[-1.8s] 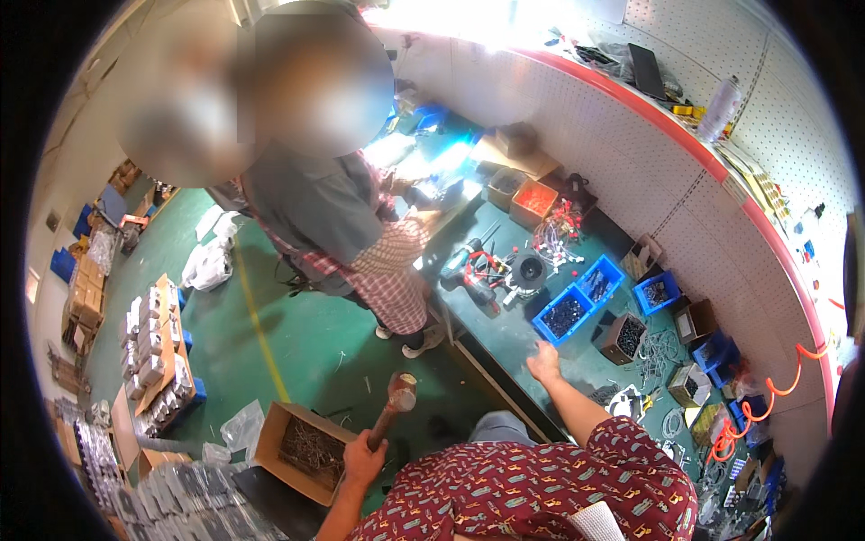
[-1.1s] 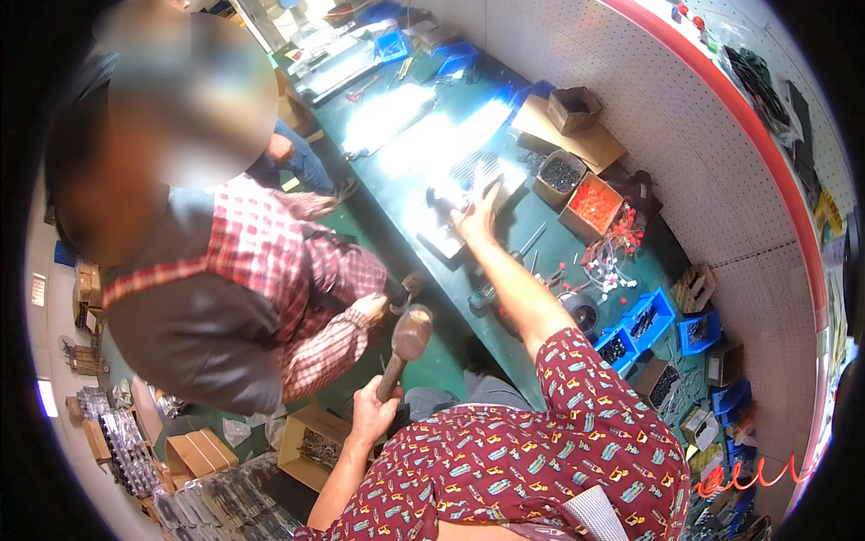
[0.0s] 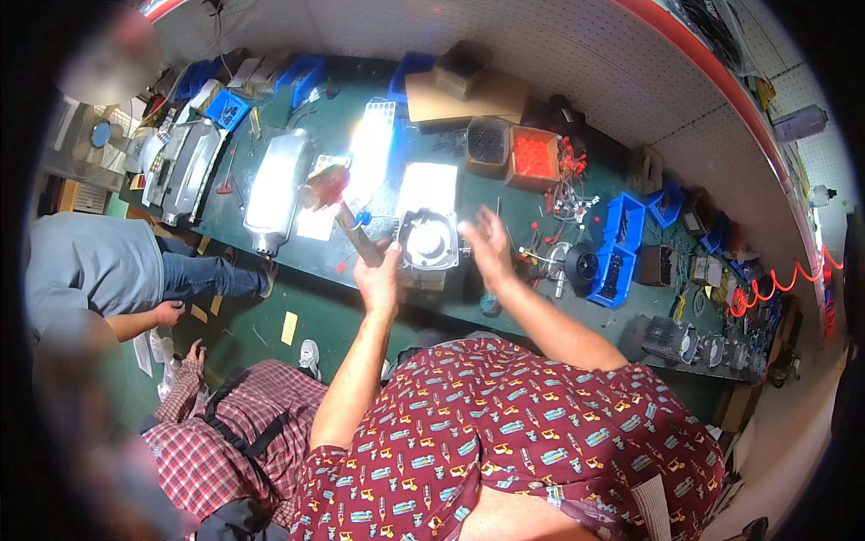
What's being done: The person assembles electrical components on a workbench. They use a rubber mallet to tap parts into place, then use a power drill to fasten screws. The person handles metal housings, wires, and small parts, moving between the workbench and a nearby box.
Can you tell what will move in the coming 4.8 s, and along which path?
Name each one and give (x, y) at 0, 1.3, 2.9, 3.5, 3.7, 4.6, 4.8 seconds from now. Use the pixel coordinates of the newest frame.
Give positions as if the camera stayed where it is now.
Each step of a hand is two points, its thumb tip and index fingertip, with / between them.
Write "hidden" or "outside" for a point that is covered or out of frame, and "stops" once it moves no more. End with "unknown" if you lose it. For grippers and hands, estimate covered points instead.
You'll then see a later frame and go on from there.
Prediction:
rubber mallet: (341, 210) (286, 221) (363, 241) (340, 277) (334, 300) (339, 273) (340, 272)
finned metal housing with wires: (428, 239) (437, 243) (474, 212) (387, 228) (364, 238) stops
left hand: (394, 246)/(385, 244) (330, 259)/(340, 256) (394, 277)/(394, 280) (375, 309)/(373, 312) (368, 329)/(367, 333) (369, 309)/(361, 309) (370, 309)/(362, 308)
right hand: (457, 225)/(475, 206) (448, 224)/(422, 206) (492, 190)/(480, 161) (377, 207)/(357, 200) (346, 218)/(340, 213) (346, 229)/(349, 207) (352, 232)/(348, 211)

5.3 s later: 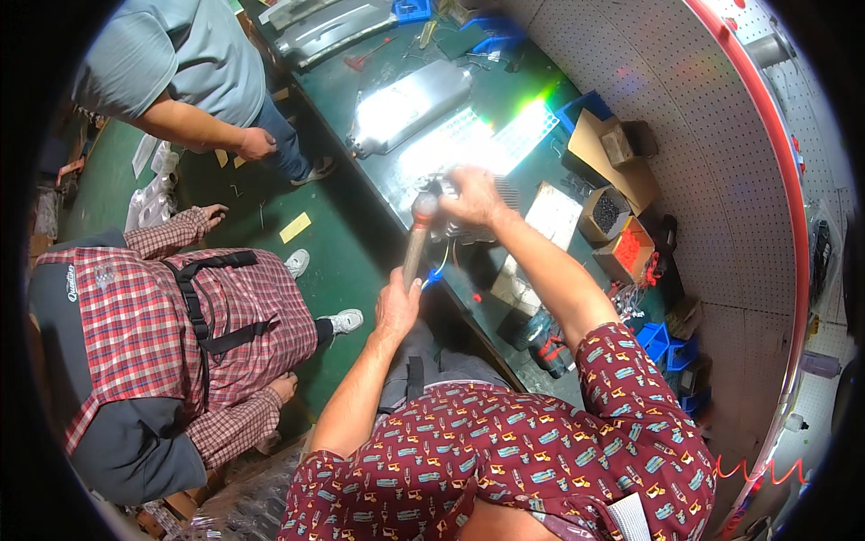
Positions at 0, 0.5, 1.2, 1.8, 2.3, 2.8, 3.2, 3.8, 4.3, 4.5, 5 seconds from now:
rubber mallet: (420, 227) (409, 225) (412, 234) (401, 217) (412, 220) (412, 226) (415, 219) (463, 133) (458, 127) (464, 137) (470, 165)
finned metal housing with wires: (462, 212) (456, 207) (466, 210) (495, 216) (484, 189) (488, 200) (495, 210) (494, 203) (489, 200) (495, 206) (519, 232)
left hand: (416, 280)/(401, 268) (407, 270)/(391, 261) (408, 288)/(394, 284) (412, 280)/(407, 280) (412, 279)/(405, 286) (410, 283)/(402, 288) (409, 277)/(401, 280) (450, 193)/(445, 185) (448, 186)/(442, 184) (452, 196)/(446, 193) (441, 197)/(426, 188)
right hand: (448, 196)/(450, 177) (453, 188)/(455, 174) (442, 211)/(443, 192) (519, 195)/(511, 182) (504, 175)/(501, 159) (504, 188)/(499, 173) (508, 198)/(504, 184) (500, 207)/(515, 188) (483, 204)/(500, 187) (493, 219)/(511, 202) (509, 254)/(525, 244)

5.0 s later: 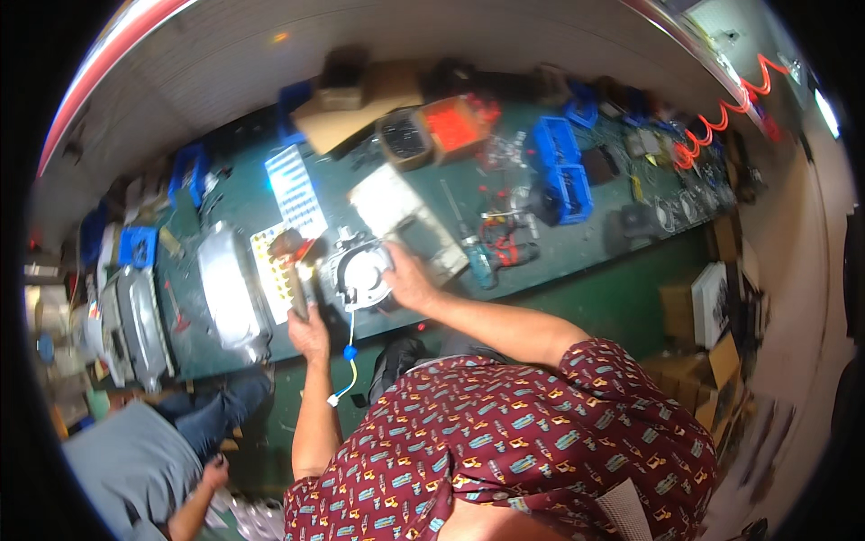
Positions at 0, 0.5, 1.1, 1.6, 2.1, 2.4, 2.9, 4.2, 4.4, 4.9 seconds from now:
finned metal housing with wires: (362, 273) (372, 276) (367, 281) (356, 289) stops
thin ring gasket: hidden hidden hidden hidden hidden hidden hidden hidden (528, 235) (418, 325)
left hand: (312, 303)/(300, 310) (361, 291)/(348, 270) (352, 287)/(349, 279) (330, 262)/(315, 242) (441, 257)/(437, 241) (513, 262)/(507, 261) (535, 272)/(529, 266) (540, 277)/(529, 269) (495, 282)/(481, 266) (393, 340)/(397, 343)
right hand: (387, 269)/(385, 244) (390, 274)/(391, 249) (475, 318)/(473, 315) (516, 341)/(515, 338) (544, 292)/(540, 294) (568, 296)/(564, 299) (630, 245)/(626, 244) (622, 120)/(617, 117) (524, 223)/(518, 217) (437, 287)/(429, 285)

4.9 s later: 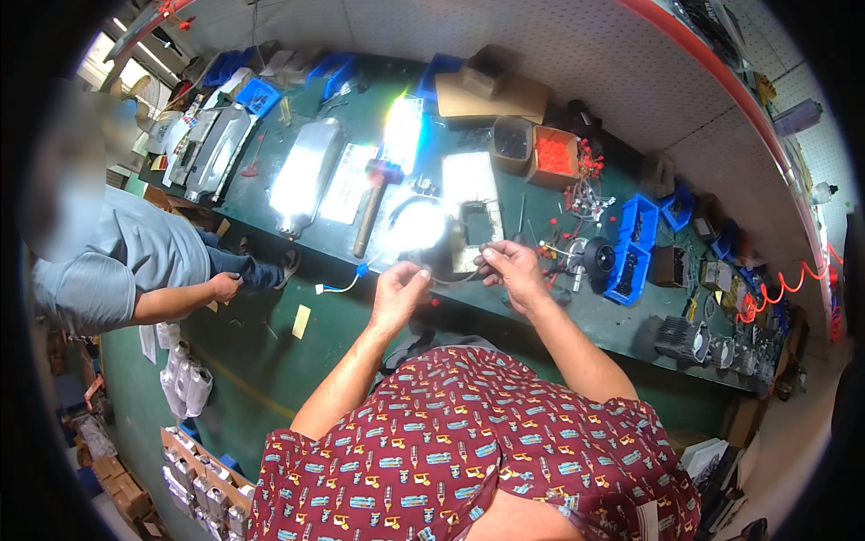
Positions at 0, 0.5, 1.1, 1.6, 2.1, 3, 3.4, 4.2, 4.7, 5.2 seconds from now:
black blower fan motor: (592, 258) (592, 258) (592, 258) (592, 258) (592, 258) (592, 258) (592, 258) (590, 223) (388, 169) (383, 208)
thin ring gasket: (454, 270) (420, 248) (413, 247) (415, 233) (417, 229) (420, 222) (410, 216) (410, 216) hidden hidden
left hand: (426, 272)/(427, 278) (391, 251)/(390, 260) (387, 229)/(389, 232) (384, 241)/(384, 240) (391, 232)/(389, 236) (401, 217)/(397, 209) (575, 258)/(564, 240) (593, 207)/(601, 193) (369, 154)/(377, 150) (365, 206)/(373, 185)
right hand: (487, 251)/(481, 250) (458, 236)/(454, 234) (445, 253)/(448, 246) (452, 241)/(449, 232) (433, 253)/(443, 246) (421, 253)/(432, 251) (404, 249)/(409, 232) (398, 246)/(410, 241) (414, 248)/(425, 244) (414, 253)/(426, 248)

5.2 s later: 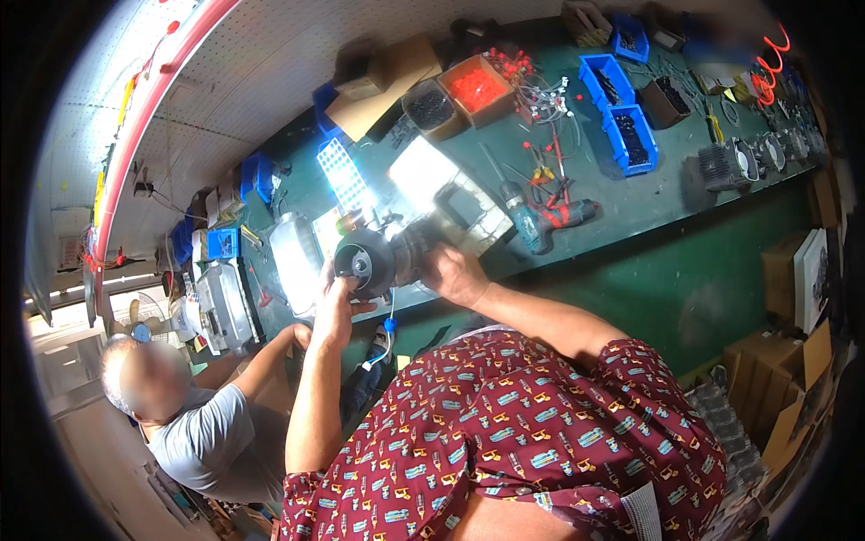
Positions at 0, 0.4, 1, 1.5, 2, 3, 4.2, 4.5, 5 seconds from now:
finned metal housing with wires: (415, 253) (419, 253) (420, 254) (422, 255) (427, 241) (409, 231) (395, 248) stops
black blower fan motor: (370, 261) (375, 254) (388, 250) (408, 239) (396, 243) (371, 254) stops
teal cordless drill: (542, 220) (542, 220) (542, 220) (542, 220) (542, 220) (542, 220) (511, 191) (358, 197) (257, 183)
left hand: (349, 280)/(346, 253) (356, 272)/(353, 253) (377, 286)/(373, 279) (409, 280)/(398, 279) (380, 245)/(360, 228) (475, 248)/(475, 218) (532, 240)/(515, 208) (406, 197)/(398, 163) (286, 204)/(281, 175)
right hand: (425, 274)/(430, 263) (425, 278)/(430, 263) (433, 268)/(441, 257) (433, 254)/(451, 229) (416, 244)/(434, 209) (402, 252)/(416, 220) (522, 226)/(531, 194) (495, 205)/(491, 182) (322, 200)/(317, 191)

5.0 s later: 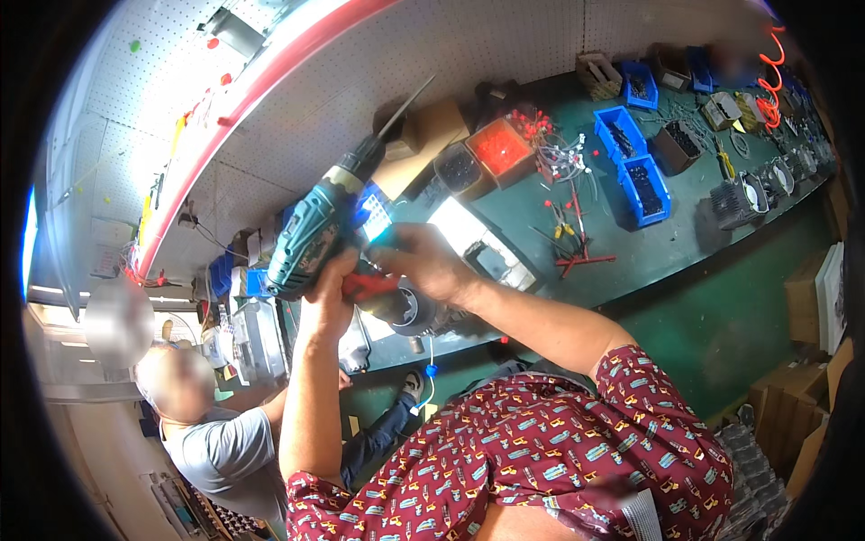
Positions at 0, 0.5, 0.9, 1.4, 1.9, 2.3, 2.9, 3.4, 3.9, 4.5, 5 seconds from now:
finned metal housing with wires: (446, 314) (446, 314) (457, 284) (456, 285) (454, 285) (453, 287) (452, 295) (437, 310) stops
black blower fan motor: (406, 306) (406, 306) (419, 308) (419, 309) (419, 308) (419, 306) (421, 300) (425, 295) (424, 296) (420, 303) (418, 306)
teal cordless drill: (322, 233) (296, 270) (315, 288) (324, 289) (346, 276) (351, 277) (325, 280) (340, 379) (343, 379) (356, 366) (359, 365)
left hand: (348, 254)/(342, 228) (315, 292)/(313, 281) (326, 314)/(322, 302) (339, 313)/(330, 305) (354, 307)/(369, 275) (362, 307)/(373, 278) (343, 310)/(338, 295) (358, 403)/(354, 388) (361, 403)/(358, 387) (364, 391)/(359, 379) (368, 388)/(365, 376)
right hand: (379, 253)/(373, 244) (474, 246)/(475, 247) (446, 304)/(450, 281) (445, 309)/(445, 283) (445, 308)/(440, 285) (444, 304)/(438, 285) (447, 295)/(444, 279) (450, 287)/(451, 268) (450, 287)/(448, 268) (448, 291)/(445, 273) (447, 294)/(444, 274)

